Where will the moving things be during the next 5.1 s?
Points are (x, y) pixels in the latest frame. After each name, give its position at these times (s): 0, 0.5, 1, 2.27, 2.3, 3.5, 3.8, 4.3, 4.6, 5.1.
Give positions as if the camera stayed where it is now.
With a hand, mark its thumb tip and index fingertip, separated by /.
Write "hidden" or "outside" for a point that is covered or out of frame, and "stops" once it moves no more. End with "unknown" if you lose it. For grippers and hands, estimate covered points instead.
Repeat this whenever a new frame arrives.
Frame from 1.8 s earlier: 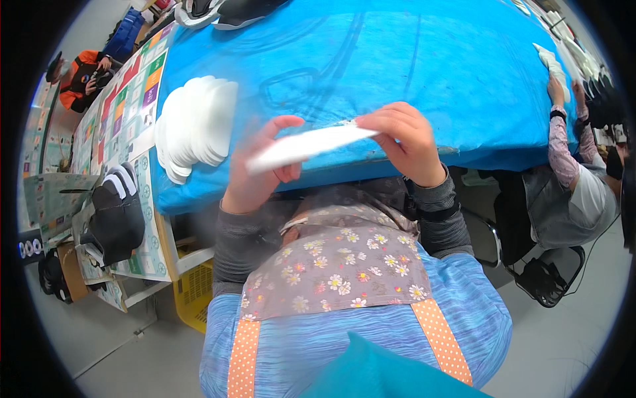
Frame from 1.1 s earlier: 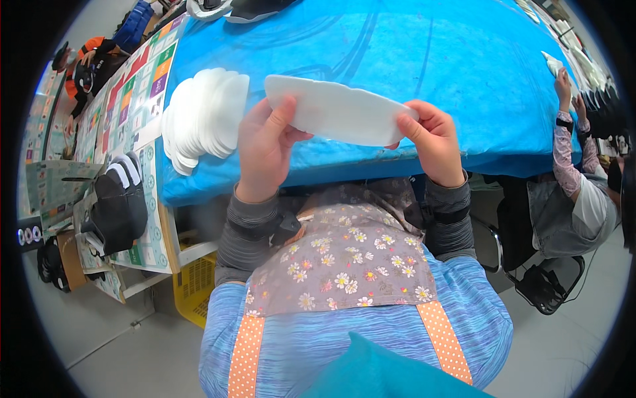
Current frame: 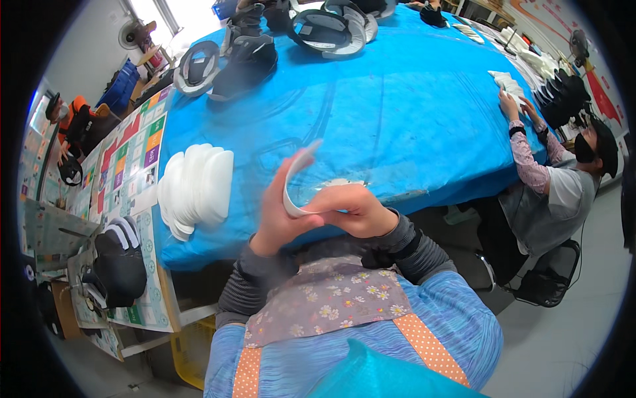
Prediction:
white heel stiffener sheet: (288, 184) (290, 187) (326, 181) (344, 181) (343, 181) (298, 191) (315, 161) (311, 162) (301, 166) (309, 145)
left hand: (326, 221)/(299, 149) (332, 214)/(312, 162) (345, 217)/(310, 164) (343, 230)/(309, 149) (343, 226)/(310, 149) (281, 153)/(334, 172) (327, 193)/(308, 146) (323, 193)/(292, 132) (300, 151)/(312, 150) (296, 134)/(312, 138)
right hand: (318, 219)/(303, 205) (325, 216)/(320, 153) (339, 196)/(342, 157) (361, 177)/(367, 177) (358, 179)/(365, 174) (351, 133)/(331, 143) (351, 152)/(351, 143) (346, 153)/(347, 148) (321, 170)/(333, 125) (307, 185)/(338, 132)

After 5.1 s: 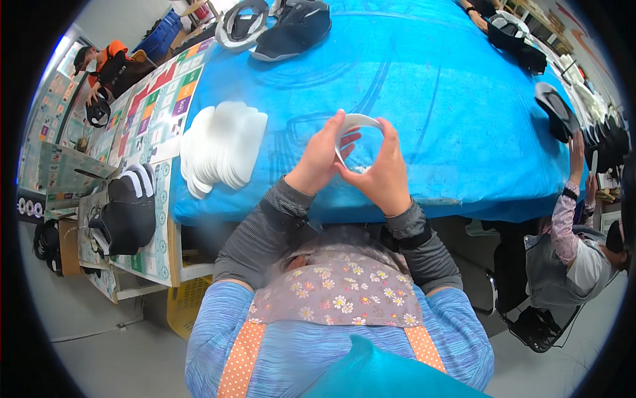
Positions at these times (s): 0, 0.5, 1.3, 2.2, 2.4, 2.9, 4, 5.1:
white heel stiffener sheet: (350, 124) (402, 140) (398, 145) (438, 165) (424, 166) (368, 147) (395, 120) (370, 118)
black shoe upper with grey lining: (293, 32) (293, 32) (318, 23) (397, 148) (399, 161) (399, 161) (396, 166) (395, 171)
left hand: (338, 110)/(353, 117) (274, 56)/(272, 53) (296, 55)/(294, 54) (328, 181)/(330, 181) (334, 224)/(334, 220) (365, 175)/(376, 130) (379, 89)/(396, 95) (361, 100)/(379, 97)
right hand: (339, 166)/(383, 117) (387, 171)/(433, 141) (377, 179)/(433, 148) (453, 190)/(475, 153) (429, 206)/(480, 151) (353, 224)/(423, 143) (380, 166)/(428, 139) (360, 155)/(410, 136)

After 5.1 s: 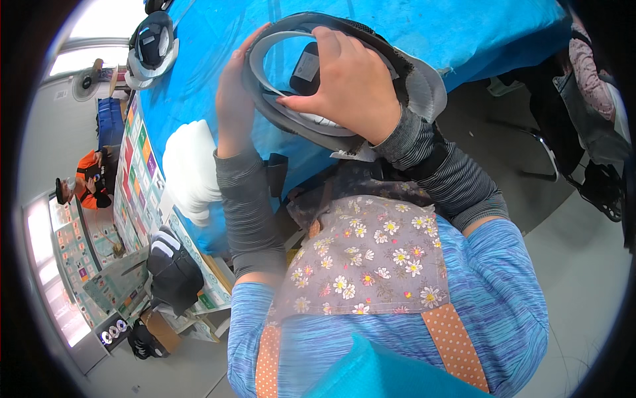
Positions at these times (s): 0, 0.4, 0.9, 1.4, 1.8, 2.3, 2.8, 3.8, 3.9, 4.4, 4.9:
white heel stiffener sheet: (260, 58) (260, 57) (259, 58) (256, 61) (254, 63) (264, 57) (259, 71) (250, 69) stops
black shoe upper with grey lining: (338, 85) (337, 84) (336, 85) (336, 86) (337, 88) (335, 89) (337, 89) (337, 80) (336, 79) (335, 79) (326, 92)
left hand: (236, 51)/(263, 28) (238, 53)/(265, 28) (238, 54)/(263, 30) (237, 54)/(263, 31) (232, 62)/(258, 40) (259, 68)/(250, 54) (263, 59)/(255, 52) (198, 75)/(257, 37) (198, 72)/(258, 36) (200, 68)/(258, 37) (242, 94)/(234, 73)
right hand: (286, 98)/(321, 38) (287, 99)/(321, 40) (286, 100)/(318, 39) (283, 100)/(316, 40) (281, 105)/(307, 36) (280, 120)/(304, 59) (277, 128)/(297, 66) (281, 118)/(260, 100) (280, 114)/(258, 99) (290, 112)/(250, 100) (292, 35)/(283, 28)

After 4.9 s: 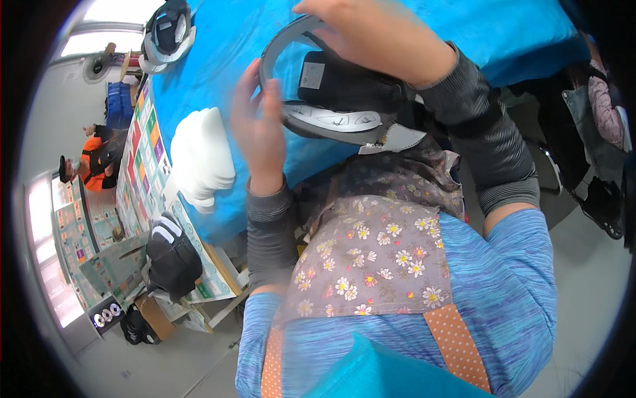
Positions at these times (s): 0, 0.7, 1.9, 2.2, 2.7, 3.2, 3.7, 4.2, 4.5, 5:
black shoe upper with grey lining: (343, 88) (345, 113) (338, 104) (338, 103) (334, 101) (338, 99) (337, 99) (339, 103) stops
left hand: (260, 83)/(252, 62) (273, 57)/(263, 59) (281, 71)/(267, 78) (279, 76)/(265, 82) (277, 87)/(264, 93) (277, 88)/(266, 95) (277, 88)/(266, 90) (283, 78)/(271, 64) (285, 106)/(262, 79) (286, 109)/(262, 83)
right hand: (314, 29)/(306, 22) (289, 48)/(287, 42) (327, 36)/(320, 32) (334, 34)/(329, 33) (347, 36)/(347, 34) (354, 35)/(353, 27) (346, 37)/(348, 33) (327, 49)/(319, 26) (356, 56)/(337, 16) (362, 56)/(342, 31)

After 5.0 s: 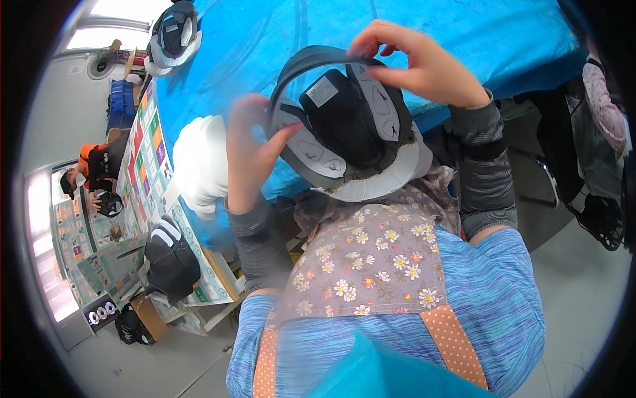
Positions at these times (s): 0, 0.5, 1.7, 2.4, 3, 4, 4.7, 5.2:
black shoe upper with grey lining: (348, 121) (338, 128) (304, 97) (328, 136) (331, 127) (321, 126) (137, 285) (165, 284)
left hand: (291, 124)/(268, 98) (276, 108)/(274, 109) (263, 125)/(254, 116) (258, 107)/(255, 92) (280, 113)/(270, 122) (272, 104)/(280, 111) (140, 319)/(118, 314) (167, 308)/(157, 301)
right hand: (368, 77)/(349, 51) (349, 83)/(353, 73) (281, 111)/(273, 72) (288, 93)/(290, 86) (330, 68)/(330, 62) (281, 87)/(298, 75) (128, 265)/(92, 265) (153, 286)/(148, 291)

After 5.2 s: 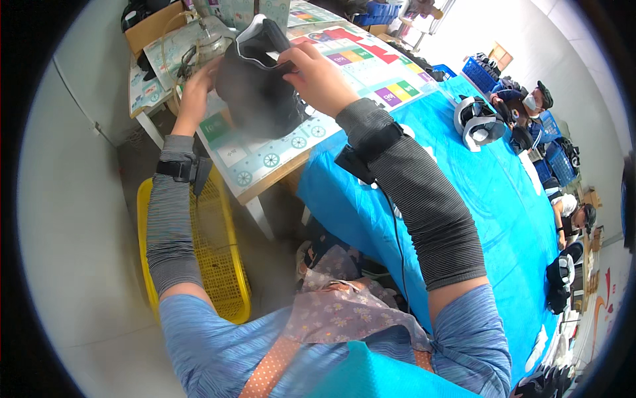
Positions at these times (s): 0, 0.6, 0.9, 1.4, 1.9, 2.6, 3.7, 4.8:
black shoe upper with grey lining: (474, 121) (474, 121) (474, 121) (474, 121) (474, 121) (471, 111) (494, 216) (464, 248)
black shoe upper with grey lining: (484, 129) (484, 129) (484, 129) (484, 129) (484, 129) (479, 121) (505, 255) (524, 329)
left hand: (215, 71)/(224, 55) (239, 43)/(238, 33) (249, 48)/(246, 52) (231, 52)/(236, 56) (326, 68)/(329, 59) (461, 118)/(451, 98) (469, 253)/(458, 244) (417, 292)/(434, 280)
right hand: (288, 73)/(281, 61) (268, 54)/(287, 36) (272, 56)/(291, 48) (295, 93)/(314, 78) (470, 262)/(476, 256) (458, 283)/(469, 276) (459, 280)/(486, 273) (482, 310)/(489, 305)

